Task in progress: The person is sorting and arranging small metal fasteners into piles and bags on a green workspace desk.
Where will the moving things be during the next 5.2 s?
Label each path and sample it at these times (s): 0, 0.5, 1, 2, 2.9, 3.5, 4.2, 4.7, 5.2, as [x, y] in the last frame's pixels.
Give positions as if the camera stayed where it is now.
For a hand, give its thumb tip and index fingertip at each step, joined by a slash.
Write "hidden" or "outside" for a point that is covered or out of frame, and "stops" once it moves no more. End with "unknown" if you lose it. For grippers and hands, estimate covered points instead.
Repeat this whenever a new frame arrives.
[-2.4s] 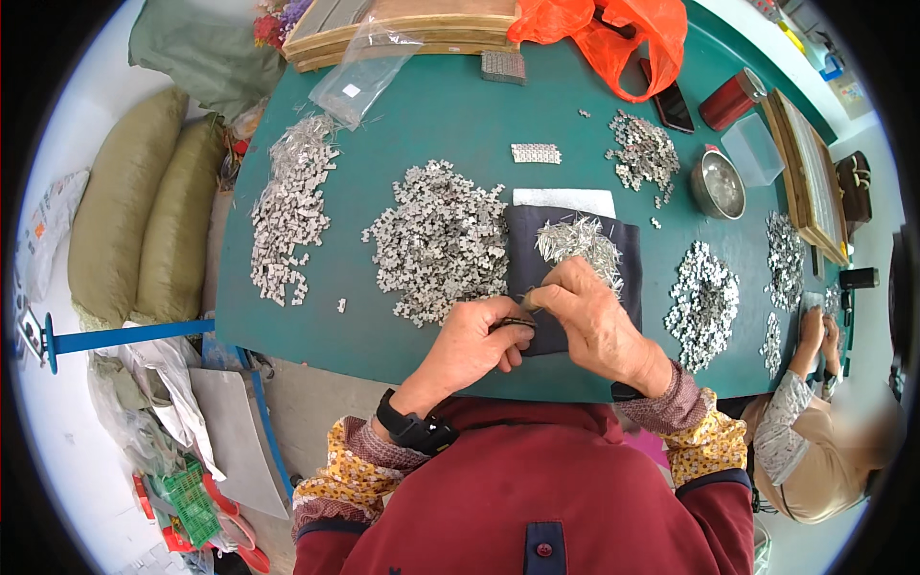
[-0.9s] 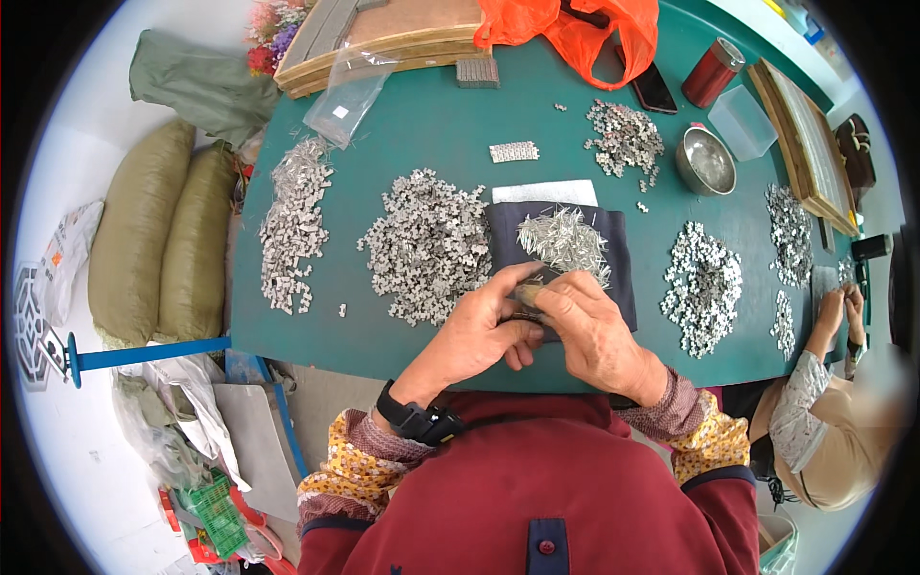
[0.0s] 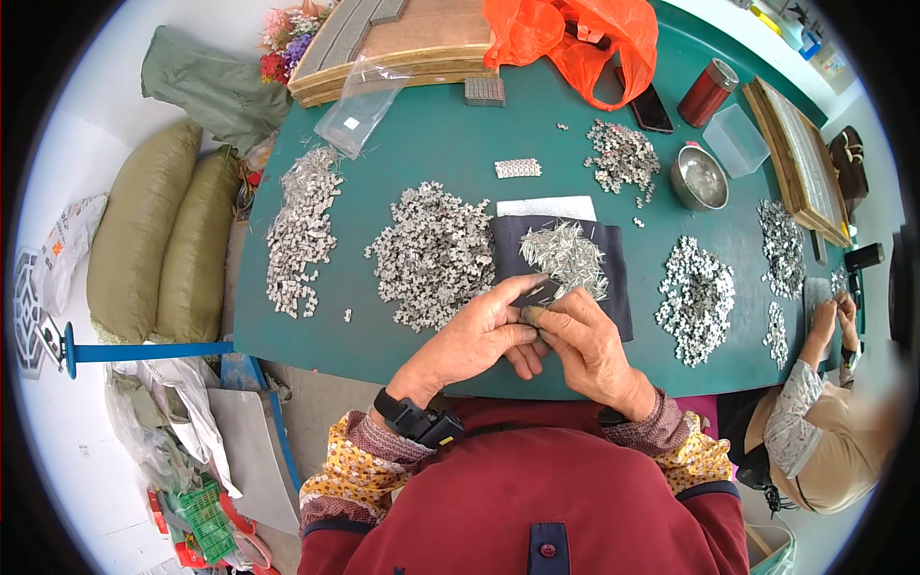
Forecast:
metal watch band segment: [538, 293] [531, 305] [528, 309] [507, 312] [516, 310] [522, 303] [544, 310] [556, 308] [568, 305]
left hand: [532, 332]/[546, 283] [532, 322]/[545, 296] [527, 327]/[541, 297] [522, 318]/[529, 315] [527, 319]/[534, 313] [533, 310]/[538, 305] [555, 318]/[559, 314] unknown
right hand: [550, 336]/[534, 310] [552, 317]/[551, 285] [554, 318]/[550, 283] [636, 244]/[636, 236] [633, 235]/[640, 231] [647, 249]/[651, 245] [657, 340]/[658, 333] [652, 329]/[660, 329] [642, 327]/[654, 319]

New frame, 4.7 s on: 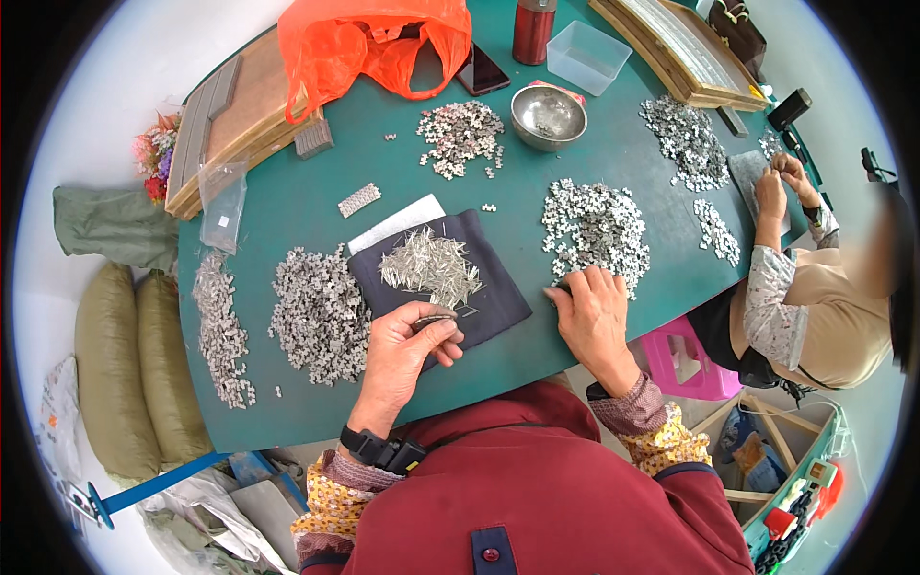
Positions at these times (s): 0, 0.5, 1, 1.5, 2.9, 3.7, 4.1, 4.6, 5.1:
metal watch band segment: [434, 318] [444, 311] [470, 310] [472, 311] [477, 293] [478, 298] [467, 304] [464, 305] [469, 291]
right hand: [560, 290]/[567, 286] [546, 293]/[553, 280] [510, 314]/[513, 305] [514, 318]/[512, 306] [535, 286]/[536, 277] [523, 298]/[524, 289] [588, 274]/[589, 267] [566, 273]/[570, 271] [508, 289]/[511, 288]

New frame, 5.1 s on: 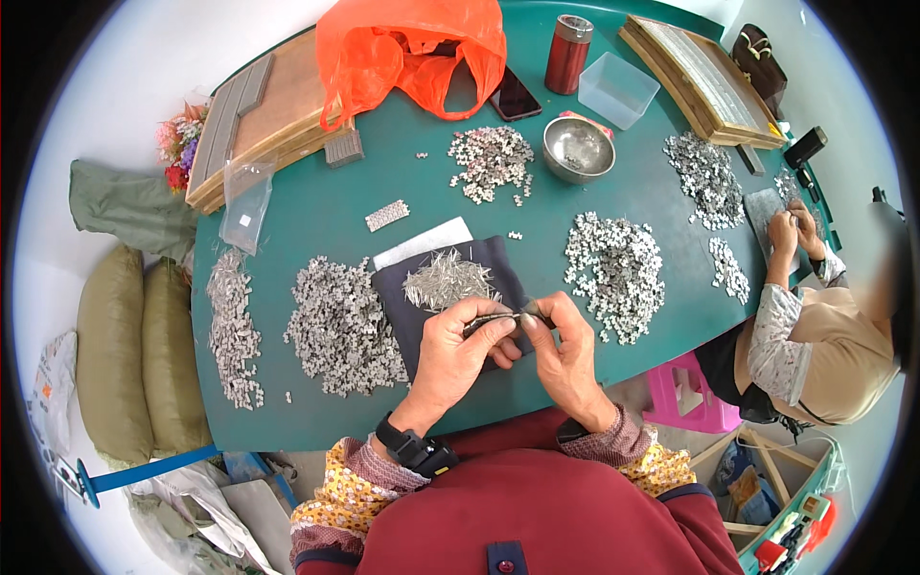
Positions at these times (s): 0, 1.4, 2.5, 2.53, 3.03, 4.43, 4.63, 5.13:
metal watch band segment: [492, 316] [469, 328] [484, 330] [484, 330] [478, 327] [420, 336] [422, 339] [460, 320]
left hand: [509, 322]/[513, 319] [490, 333]/[490, 326] [502, 335]/[509, 327] [501, 335]/[508, 327] [491, 329]/[499, 328] [435, 337]/[440, 330] [434, 340]/[439, 332] [473, 324]/[480, 315]
right hand: [529, 317]/[532, 317] [567, 332]/[573, 325] [518, 333]/[520, 328] [518, 333]/[519, 328] [510, 331]/[511, 322] [530, 242]/[529, 235] [534, 246]/[537, 240] [499, 318]/[505, 309]

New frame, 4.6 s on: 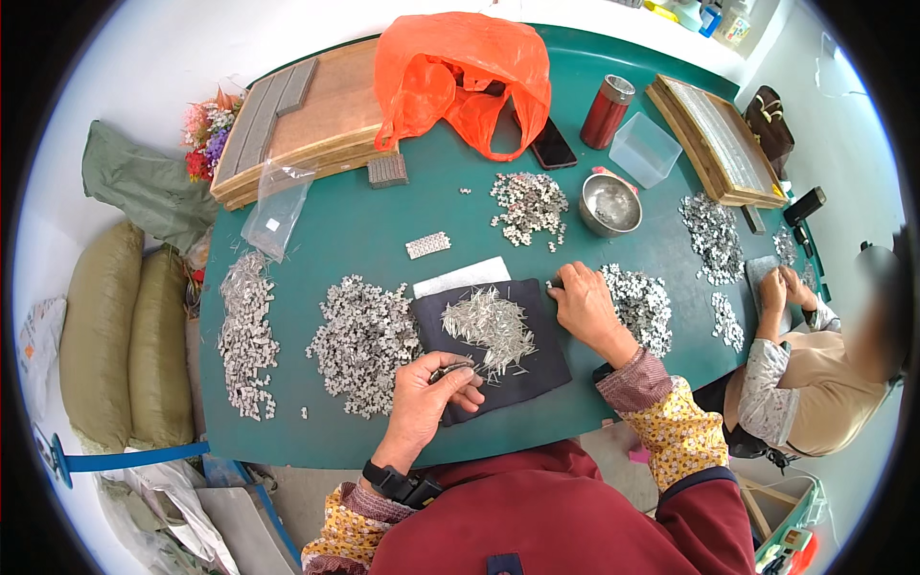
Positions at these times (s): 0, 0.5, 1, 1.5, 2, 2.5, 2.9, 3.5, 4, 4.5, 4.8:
metal watch band segment: [454, 368] [497, 354] [495, 360] [494, 368] [494, 366] [414, 372] [400, 385] [411, 393] [416, 397] [423, 394] [436, 391]
left hand: [467, 370]/[471, 363] [512, 358]/[516, 350] [507, 365]/[513, 359] [505, 372]/[510, 369] [504, 371]/[510, 367] [430, 374]/[434, 369] [415, 386]/[417, 380] [425, 395]/[429, 389] [429, 398]/[433, 394] [438, 395]/[443, 392] [452, 391]/[455, 389]
right hand: [559, 289]/[563, 283] [533, 354]/[540, 347] [524, 364]/[531, 360] [523, 373]/[527, 366] [519, 371]/[519, 364] [516, 364]/[497, 340] [503, 369]/[494, 359] [506, 374]/[498, 364] [494, 376]/[489, 370] [504, 379]/[506, 374] [505, 376]/[509, 371]

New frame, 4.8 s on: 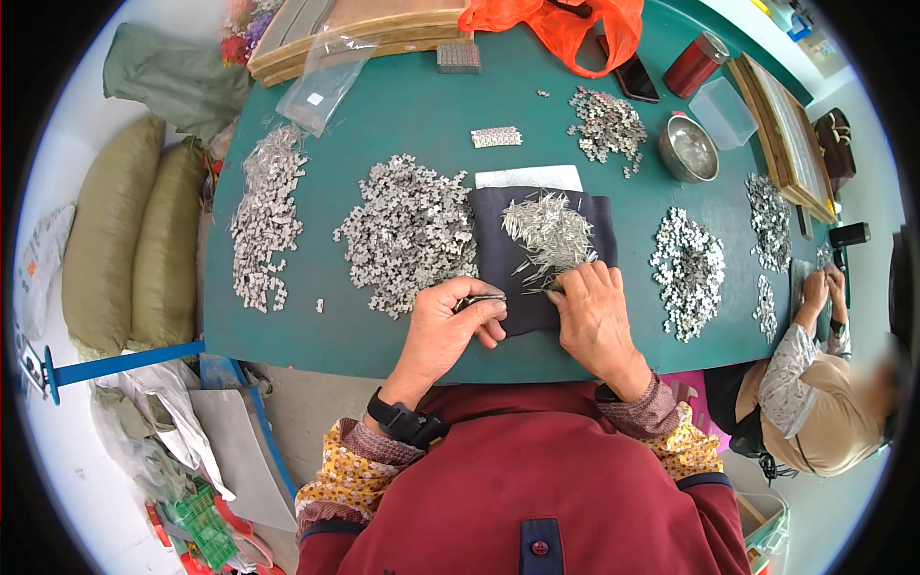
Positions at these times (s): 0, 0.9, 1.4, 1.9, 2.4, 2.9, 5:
metal watch band segment: [480, 299] [499, 296] [511, 287] [524, 280] [521, 276] [520, 281] [508, 300]
left hand: [499, 301]/[502, 300] [518, 301]/[520, 300] [528, 292]/[530, 292] [541, 285]/[545, 286] [539, 281]/[543, 282] [541, 289]/[543, 291] [521, 308]/[524, 308]
right hand: [556, 297]/[563, 291] [563, 285]/[562, 274] [549, 283]/[546, 272] [548, 273]/[546, 273] [557, 285]/[550, 265] [562, 311]/[545, 269] [540, 299]/[529, 281]

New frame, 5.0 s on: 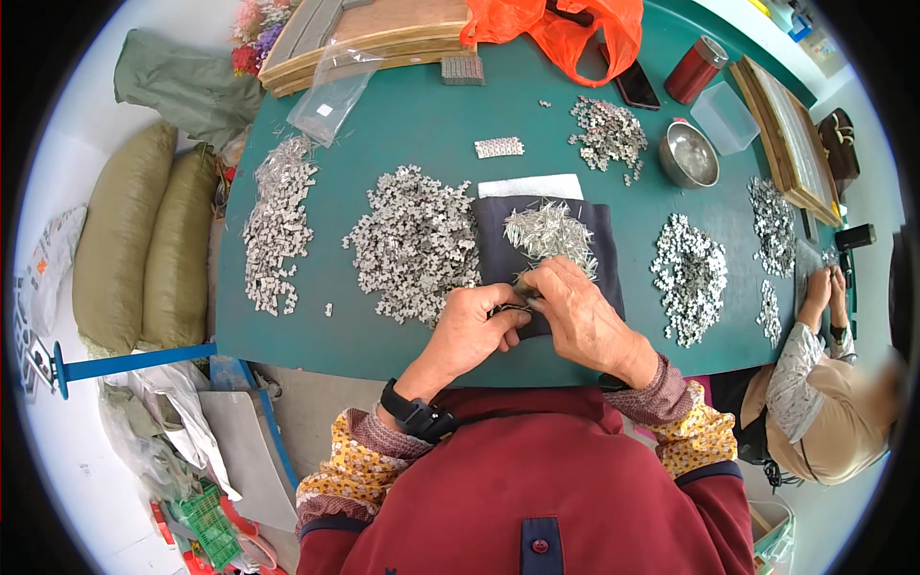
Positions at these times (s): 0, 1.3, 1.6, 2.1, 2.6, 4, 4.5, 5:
metal watch band segment: [510, 306] [507, 301] [507, 292] [484, 280] [483, 300] [519, 312] [518, 312] [515, 304]
left hand: [523, 314]/[526, 314] [524, 306]/[525, 310] [526, 301]/[525, 307] [501, 285]/[506, 281] [498, 303]/[505, 300] [528, 320]/[534, 320] [530, 318]/[536, 320] [527, 312]/[537, 299]
right hand: [541, 305]/[529, 287] [533, 316]/[520, 300] [552, 305]/[528, 281] [557, 294]/[554, 285] [543, 294]/[545, 288] [540, 309]/[527, 285] [543, 314]/[521, 285] [538, 317]/[514, 288]

